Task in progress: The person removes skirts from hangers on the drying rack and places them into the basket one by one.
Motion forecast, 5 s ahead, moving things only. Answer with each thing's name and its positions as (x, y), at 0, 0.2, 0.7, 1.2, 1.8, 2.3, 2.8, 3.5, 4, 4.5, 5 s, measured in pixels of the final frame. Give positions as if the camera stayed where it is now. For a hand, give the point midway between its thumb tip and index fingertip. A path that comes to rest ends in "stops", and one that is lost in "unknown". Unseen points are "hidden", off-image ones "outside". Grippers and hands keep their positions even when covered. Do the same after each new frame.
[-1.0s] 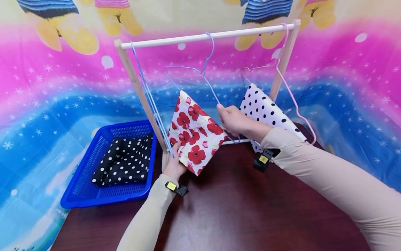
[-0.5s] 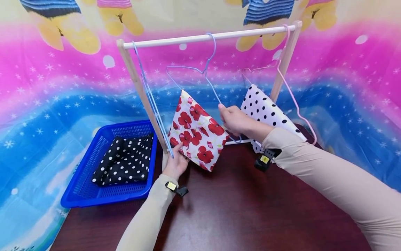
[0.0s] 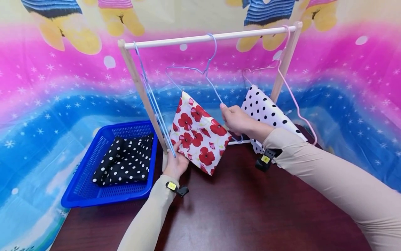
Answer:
left hand: (184, 140) (184, 140) (185, 139) (183, 140) (181, 141) (181, 142) (180, 143) (179, 144) (177, 144) stops
right hand: (226, 114) (227, 113) (230, 110) (232, 108) (228, 111) (228, 111) (229, 110) (229, 110) (231, 109) stops

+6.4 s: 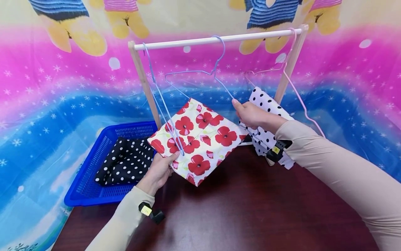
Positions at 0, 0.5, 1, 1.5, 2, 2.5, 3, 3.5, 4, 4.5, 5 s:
white skirt with red flowers: (197, 141) (196, 142) (194, 143) (194, 143) (193, 144) (193, 144) (193, 144) (191, 145) stops
left hand: (178, 149) (177, 150) (174, 151) (173, 152) (171, 152) (171, 153) (170, 153) (167, 153) (164, 153) stops

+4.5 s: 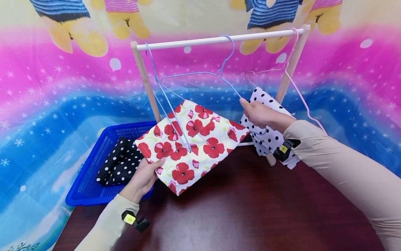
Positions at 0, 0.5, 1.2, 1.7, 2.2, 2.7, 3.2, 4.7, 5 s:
left hand: (164, 154) (163, 155) (162, 156) (162, 155) (161, 155) (160, 155) (159, 156) (156, 156) (155, 156)

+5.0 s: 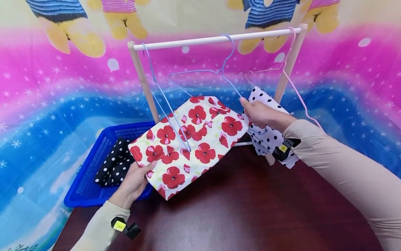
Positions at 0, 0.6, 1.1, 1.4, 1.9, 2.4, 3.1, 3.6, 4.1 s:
white skirt with red flowers: (187, 146) (185, 146) (176, 169) (174, 168) (170, 166) (166, 164) (157, 159) (141, 155) (124, 149)
light blue wire hanger: (222, 75) (223, 75) (227, 73) (223, 73) (221, 74) (221, 74) (218, 75) (215, 76) (209, 77)
left hand: (154, 156) (150, 157) (154, 157) (153, 155) (148, 150) (145, 147) (137, 139) unknown
right hand: (247, 108) (249, 107) (250, 106) (246, 109) (244, 110) (244, 110) (241, 111) (239, 111) (232, 112)

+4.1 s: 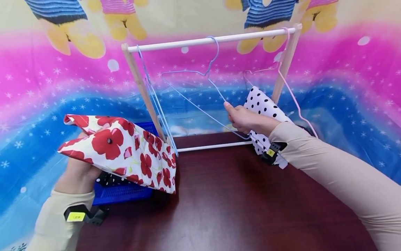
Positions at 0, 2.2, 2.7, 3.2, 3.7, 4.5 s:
white skirt with red flowers: (124, 149) (71, 135) (90, 118) (105, 105) (102, 133) (113, 160)
light blue wire hanger: (207, 77) (195, 78) stops
left hand: (101, 126) (35, 104) unknown
right hand: (232, 112) (219, 113) stops

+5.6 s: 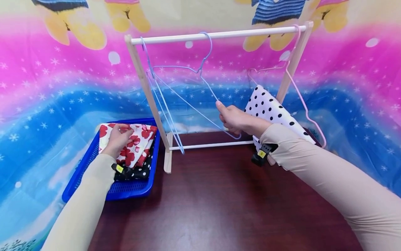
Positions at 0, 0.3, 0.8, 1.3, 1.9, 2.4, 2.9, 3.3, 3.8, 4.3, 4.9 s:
light blue wire hanger: (200, 75) (200, 75) (193, 75) (188, 75) (184, 76) (178, 75) (169, 77) (166, 77) (165, 77) (167, 77) (169, 77)
left hand: (131, 128) (134, 136) (145, 149) (147, 153) (147, 154) (147, 154) (146, 154) (147, 154) (146, 151) (140, 146) (140, 145)
right hand: (223, 111) (223, 111) (216, 112) (210, 113) (204, 114) (197, 115) (188, 117) (185, 117) (180, 119) (179, 121) (182, 120)

